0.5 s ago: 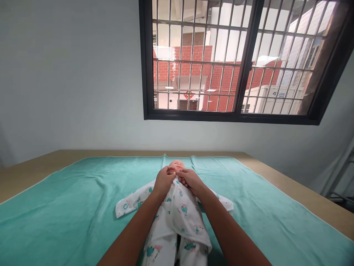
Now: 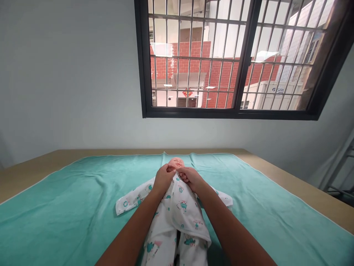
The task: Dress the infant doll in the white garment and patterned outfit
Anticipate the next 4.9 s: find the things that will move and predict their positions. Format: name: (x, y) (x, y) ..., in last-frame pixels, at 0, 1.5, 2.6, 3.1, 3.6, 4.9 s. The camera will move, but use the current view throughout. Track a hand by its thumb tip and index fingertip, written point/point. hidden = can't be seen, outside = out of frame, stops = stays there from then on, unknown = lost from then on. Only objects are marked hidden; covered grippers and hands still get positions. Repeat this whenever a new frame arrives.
left hand: (175, 171)/(175, 169) (172, 180)/(172, 178) (177, 180)/(175, 182) (178, 180)/(176, 183) (178, 181)/(176, 183) (178, 177)/(175, 181)
right hand: (178, 171)/(182, 173) (175, 186)/(180, 182) (188, 187)/(183, 182) (188, 189)/(188, 187) (183, 181)/(188, 183) (180, 183)/(181, 183)

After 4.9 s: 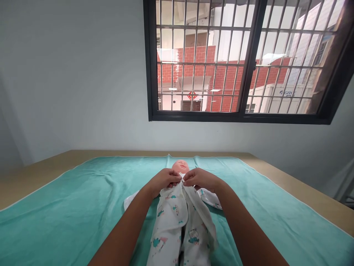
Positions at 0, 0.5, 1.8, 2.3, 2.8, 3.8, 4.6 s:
left hand: (183, 178)/(180, 182) (182, 181)/(181, 183) (182, 185)/(180, 181) (181, 185)/(180, 182) (179, 199)/(180, 200) (182, 197)/(179, 198) (183, 204)/(181, 199)
right hand: (185, 184)/(186, 184) (186, 181)/(187, 185) (182, 185)/(185, 188) (184, 186)/(184, 187) (194, 199)/(193, 202) (186, 206)/(180, 202) (184, 206)/(185, 203)

